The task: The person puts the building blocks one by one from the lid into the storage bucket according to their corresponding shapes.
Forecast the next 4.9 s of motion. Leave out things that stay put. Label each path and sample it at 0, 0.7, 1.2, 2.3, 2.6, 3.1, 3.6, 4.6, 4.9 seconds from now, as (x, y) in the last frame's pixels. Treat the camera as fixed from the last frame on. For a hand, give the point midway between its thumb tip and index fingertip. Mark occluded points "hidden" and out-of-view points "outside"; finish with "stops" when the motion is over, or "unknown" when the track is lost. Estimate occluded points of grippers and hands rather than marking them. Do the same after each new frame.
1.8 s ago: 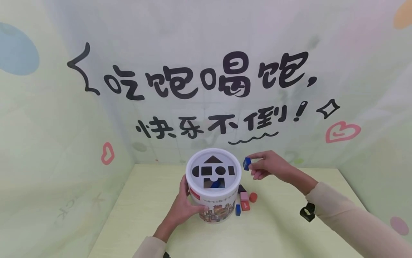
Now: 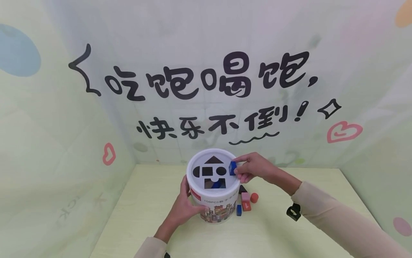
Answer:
right hand: (227, 167) (228, 168) (232, 166) (238, 177) (237, 182) (236, 190) (236, 196) (234, 208) (232, 210)

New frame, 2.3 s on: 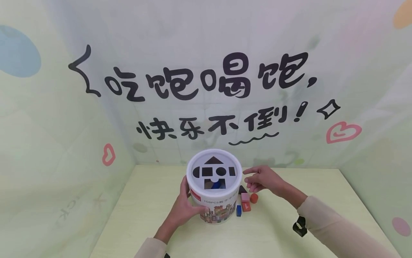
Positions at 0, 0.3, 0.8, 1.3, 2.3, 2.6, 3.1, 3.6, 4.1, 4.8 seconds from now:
blue rectangular block: (239, 211) (239, 211) (239, 211) (239, 211) (239, 211) (239, 209) (239, 208) (237, 213) (244, 202) (238, 194)
right hand: (238, 177) (237, 182) (236, 190) (235, 196) (233, 209) (232, 210) (231, 211) (230, 213) (235, 203) (232, 195)

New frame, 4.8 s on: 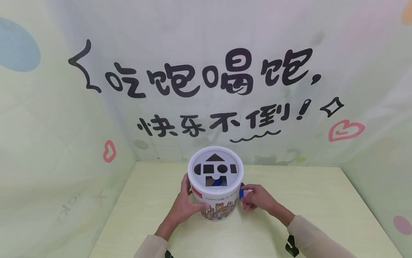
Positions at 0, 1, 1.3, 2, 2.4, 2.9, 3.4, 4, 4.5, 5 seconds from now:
blue rectangular block: (241, 193) (245, 178) (246, 173) (246, 168) (248, 165) (248, 161) (244, 159) (235, 161) (233, 164) (233, 165)
right hand: (234, 195) (238, 179) (238, 175) (239, 170) (241, 167) (240, 162) (236, 161) (228, 163) (225, 165) (225, 166)

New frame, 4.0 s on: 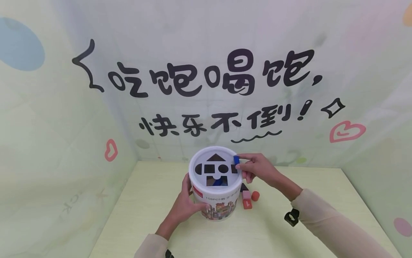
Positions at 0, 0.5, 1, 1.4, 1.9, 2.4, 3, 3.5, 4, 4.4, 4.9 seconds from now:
right hand: (229, 163) (226, 164) (226, 165) (226, 166) (224, 167) (224, 166) (227, 165) (230, 164) (235, 161) (241, 162) (245, 170)

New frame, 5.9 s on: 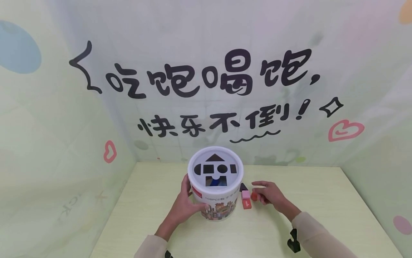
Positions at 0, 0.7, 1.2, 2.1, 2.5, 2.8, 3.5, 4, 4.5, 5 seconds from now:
orange-red cylinder block: (254, 196) (255, 194) (255, 194) (256, 190) (256, 184) (256, 179) (255, 174) (253, 168) (252, 163) (248, 159)
right hand: (246, 187) (246, 193) (247, 196) (247, 189) (247, 183) (246, 179) (245, 175) (244, 168) (243, 163) (238, 159)

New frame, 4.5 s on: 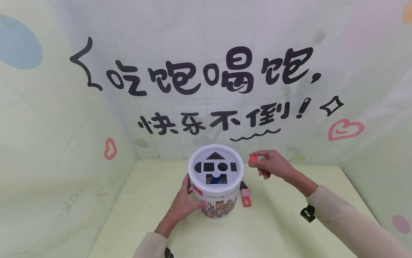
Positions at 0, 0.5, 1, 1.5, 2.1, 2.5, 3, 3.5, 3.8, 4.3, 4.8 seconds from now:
orange-red cylinder block: (253, 161) (249, 157) (241, 156) (230, 158) (223, 160) (223, 160) hidden hidden hidden hidden hidden
right hand: (243, 161) (239, 158) (231, 158) (221, 161) (214, 162) (214, 163) (215, 163) (217, 161) (224, 158) (234, 156) (239, 160)

